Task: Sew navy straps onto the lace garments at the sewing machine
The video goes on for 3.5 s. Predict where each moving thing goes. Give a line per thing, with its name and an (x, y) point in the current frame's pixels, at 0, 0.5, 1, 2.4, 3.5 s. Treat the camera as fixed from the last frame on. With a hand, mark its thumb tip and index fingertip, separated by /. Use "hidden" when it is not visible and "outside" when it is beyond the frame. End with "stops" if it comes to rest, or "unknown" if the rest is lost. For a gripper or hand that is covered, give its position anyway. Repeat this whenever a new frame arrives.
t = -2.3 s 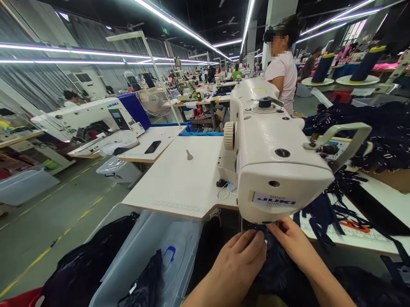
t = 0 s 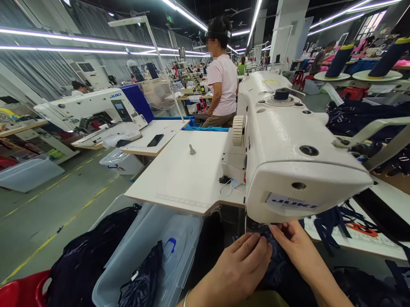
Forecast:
navy lace garment: (281, 269) (281, 266) (283, 264) (285, 259) (274, 240)
left hand: (263, 263)/(272, 249) (267, 258)/(275, 244) (270, 257)/(276, 240) (278, 252)/(272, 232) (280, 253)/(266, 232)
right hand: (270, 222)/(269, 219) (271, 221)/(267, 211) (272, 219)/(267, 206) (262, 206)/(261, 203) (259, 210)/(258, 203)

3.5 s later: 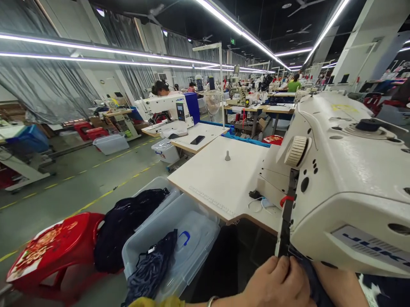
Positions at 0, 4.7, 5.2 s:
left hand: (322, 302)/(305, 267) outside unknown

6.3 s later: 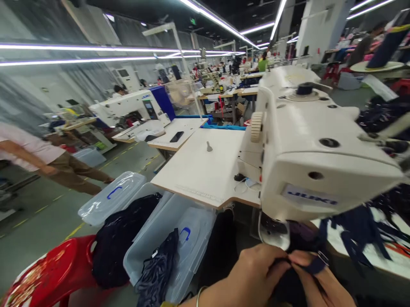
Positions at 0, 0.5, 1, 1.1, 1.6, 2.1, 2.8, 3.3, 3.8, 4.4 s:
navy lace garment: (290, 286) (289, 286) (289, 287) (292, 288) (295, 291) (292, 284) (288, 267) (293, 267) (288, 265) (298, 261)
navy strap: (315, 265) (317, 267) (319, 269) (322, 274) (329, 286) (311, 251) (296, 231) hidden hidden hidden

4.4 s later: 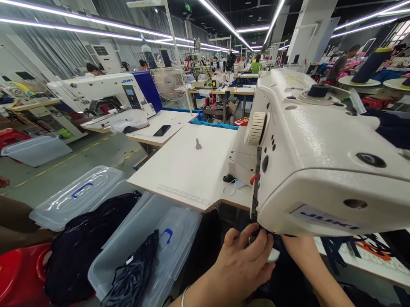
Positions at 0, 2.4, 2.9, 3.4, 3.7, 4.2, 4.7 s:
navy lace garment: (287, 273) (229, 257) (256, 261) (284, 266) (277, 281) (261, 265) (278, 268)
left hand: (272, 261)/(273, 238) (192, 238)/(197, 231) unknown

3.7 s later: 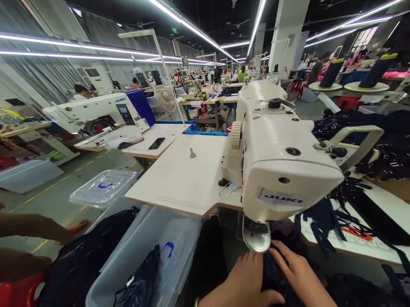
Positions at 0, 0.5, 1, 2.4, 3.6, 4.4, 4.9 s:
navy lace garment: (274, 273) (254, 256) (269, 257) (273, 258) (267, 258) (267, 256) (268, 253)
left hand: (278, 298)/(264, 257) (247, 238)/(256, 229) (257, 248)/(264, 232) (257, 246)/(259, 226) (263, 253)/(263, 231) (260, 250)/(261, 230) (257, 247)/(258, 230)
right hand: (270, 252)/(262, 247) (263, 233)/(262, 231) (266, 218)/(263, 216) (266, 220)/(262, 215) (269, 219)/(266, 213) (265, 219)/(258, 214) (267, 224)/(259, 225)

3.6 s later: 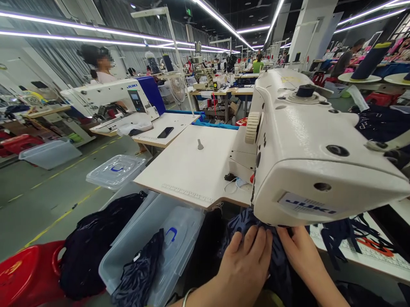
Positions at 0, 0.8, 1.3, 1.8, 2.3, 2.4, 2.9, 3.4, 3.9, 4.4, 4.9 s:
navy lace garment: (272, 260) (272, 258) (273, 255) (283, 256) (284, 281) (274, 274) (273, 273) (269, 269) (257, 263) (258, 267) (257, 269)
navy strap: hidden hidden hidden hidden hidden (357, 227) (360, 240) (367, 262) (288, 229) (287, 229) (299, 229)
left hand: (269, 256)/(270, 233) (266, 251)/(268, 231) (262, 247)/(265, 231) (275, 271)/(268, 235) (269, 247)/(270, 250) (265, 238)/(264, 238) (279, 254)/(270, 235) (272, 252)/(282, 244) (264, 254)/(274, 244) (267, 254)/(278, 248) (267, 253)/(276, 245)
right hand: (277, 221)/(273, 214) (273, 220)/(266, 214) (274, 225)/(265, 225) (303, 229)/(294, 240) (342, 242)/(327, 242) (352, 230)/(351, 234) unknown

